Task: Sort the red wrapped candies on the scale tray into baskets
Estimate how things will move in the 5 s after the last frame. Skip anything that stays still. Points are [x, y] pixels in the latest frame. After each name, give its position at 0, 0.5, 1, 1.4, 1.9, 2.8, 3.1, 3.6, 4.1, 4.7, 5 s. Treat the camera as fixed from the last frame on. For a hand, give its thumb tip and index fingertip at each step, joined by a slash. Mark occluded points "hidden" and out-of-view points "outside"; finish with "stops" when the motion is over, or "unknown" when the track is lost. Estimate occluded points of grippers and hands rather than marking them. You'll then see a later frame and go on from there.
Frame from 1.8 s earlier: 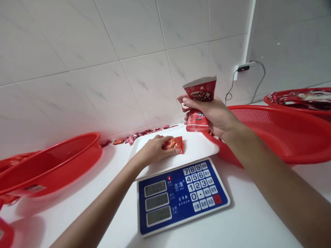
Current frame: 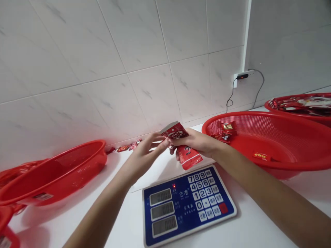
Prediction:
small dark red candy with cream label: [171, 142] [164, 150] [167, 146] [163, 140] [168, 149] [171, 159] stops
red patterned packet with silver ends: [175, 131] [173, 128] [175, 130] [181, 123] [177, 129] [168, 145] [168, 146] [164, 147] [163, 147] [167, 140] [164, 144]
bright red packet with black lettering: [189, 156] [186, 156] [192, 157] [195, 148] [197, 153] [198, 153] [197, 154] [194, 159] [192, 159] [192, 150] [191, 154]
left hand: [170, 139]/[170, 137] [168, 148]/[159, 147] [168, 146]/[162, 147] [163, 144]/[159, 146] [164, 143]/[164, 154] [169, 150]/[166, 157] [169, 150]/[166, 158] [162, 148]/[161, 151] [164, 146]/[159, 153] [161, 138]/[161, 140] [165, 144]/[160, 156]
right hand: [164, 144]/[167, 144] [164, 132]/[166, 147] [164, 137]/[173, 146] [172, 130]/[168, 139] [171, 139]/[171, 150] [172, 140]/[173, 145] [172, 141]/[177, 147] [165, 152]/[165, 151] [166, 147]/[171, 150] [166, 142]/[170, 144] [167, 147]/[173, 149]

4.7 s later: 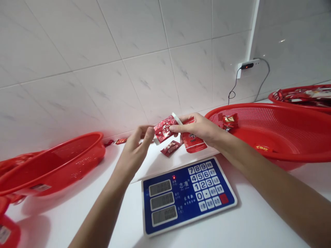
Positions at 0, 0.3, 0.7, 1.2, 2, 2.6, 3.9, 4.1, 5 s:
red patterned packet with silver ends: [166, 129] [163, 133] [161, 143] [161, 143] [161, 143] [161, 143] hidden hidden hidden
bright red packet with black lettering: [193, 140] [191, 144] [184, 130] [163, 132] [168, 143] [160, 127] [165, 135] [166, 135] [162, 143]
left hand: [160, 128]/[160, 131] [164, 134]/[159, 146] [157, 143]/[152, 141] [160, 135]/[159, 137] [165, 133]/[162, 147] [161, 130]/[156, 148] [165, 135]/[149, 130] [165, 137]/[151, 132] [136, 131]/[136, 136]
right hand: [166, 132]/[170, 134] [166, 137]/[172, 140] [177, 117]/[175, 117] [161, 127]/[159, 136] [160, 134]/[172, 146] [165, 119]/[178, 139] [170, 138]/[165, 136] [170, 139]/[165, 135] unknown

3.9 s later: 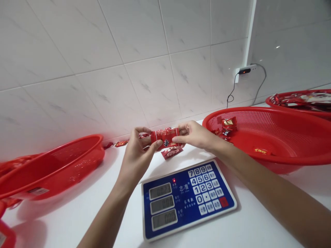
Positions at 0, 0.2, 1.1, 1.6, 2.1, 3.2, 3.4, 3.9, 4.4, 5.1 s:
bright red packet with black lettering: [166, 138] [167, 138] [163, 146] [163, 146] [163, 146] [163, 146] hidden hidden hidden hidden
slim red wrapped candy: hidden hidden hidden hidden [169, 130] [157, 136] [161, 146] stops
handful of dark red and black candies: hidden hidden [226, 123] [224, 137] [181, 111] [229, 114] [232, 100] [176, 116] [170, 130] [175, 131]
left hand: [166, 138]/[150, 133] [166, 140]/[152, 135] [138, 134]/[137, 139] [145, 139]/[144, 143] [159, 133]/[159, 132] [158, 139]/[154, 147] [151, 132]/[149, 133] [161, 135]/[157, 127] [165, 139]/[162, 142] [164, 134]/[161, 137]

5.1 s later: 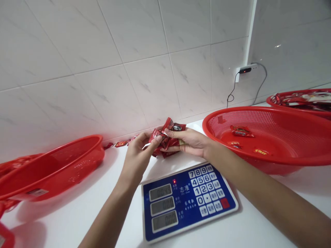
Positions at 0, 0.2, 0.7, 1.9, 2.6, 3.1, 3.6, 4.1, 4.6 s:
handful of dark red and black candies: [175, 132] [175, 132] [185, 122] [185, 118] [184, 131] [183, 126] [183, 130] [180, 129] [183, 130]
small maroon wrapped candy: [157, 137] [149, 136] [147, 138] [160, 147] hidden hidden hidden hidden hidden
bright red candy with white round logo: hidden [167, 143] [173, 133] [172, 131] [160, 134] [168, 134] [159, 133] [165, 138] [164, 140]
left hand: [164, 135]/[160, 138] [154, 134]/[147, 136] [153, 136]/[144, 140] [158, 144]/[162, 142] [159, 135]/[156, 137] [164, 138]/[159, 136] [155, 136]/[155, 144] [164, 137]/[162, 137] [163, 140]/[158, 141]
right hand: [162, 131]/[158, 132] [163, 128]/[160, 127] [176, 119]/[175, 119] [176, 119]/[173, 116] [170, 117]/[172, 133] [164, 133]/[170, 135] [163, 123]/[175, 141] [165, 142]/[174, 139] [172, 136]/[176, 138]

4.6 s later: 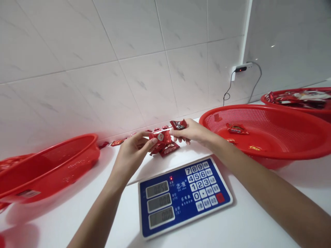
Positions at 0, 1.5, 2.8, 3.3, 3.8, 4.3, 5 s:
handful of dark red and black candies: [179, 126] [180, 126] [268, 135] [280, 148] stops
bright red candy with white round logo: [161, 137] [175, 159] stops
dark red candy with cream round logo: hidden hidden hidden hidden hidden [234, 136] [169, 96]
left hand: [159, 138]/[155, 139] [160, 142]/[162, 142] [164, 142]/[164, 141] [155, 137]/[154, 136] [153, 136]/[154, 136] [159, 138]/[157, 132] [140, 127]/[147, 126]
right hand: [168, 133]/[173, 135] [175, 132]/[169, 132] [250, 136]/[246, 130] unknown

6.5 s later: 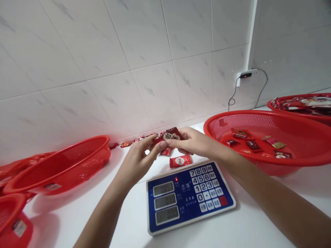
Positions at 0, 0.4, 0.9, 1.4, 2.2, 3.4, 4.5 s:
dark red candy with cream round logo: [169, 137] [169, 155] [169, 155] [169, 155] [178, 151] [169, 147] hidden
left hand: [168, 141]/[165, 149] [158, 145]/[154, 151] [150, 135]/[150, 146] [153, 135]/[152, 146] [188, 155]/[184, 142] [177, 149]/[174, 145] unknown
right hand: [163, 145]/[168, 149] [183, 131]/[185, 129] [180, 136]/[183, 135] [177, 137]/[180, 136] [185, 127]/[187, 126] [184, 134]/[186, 132] unknown

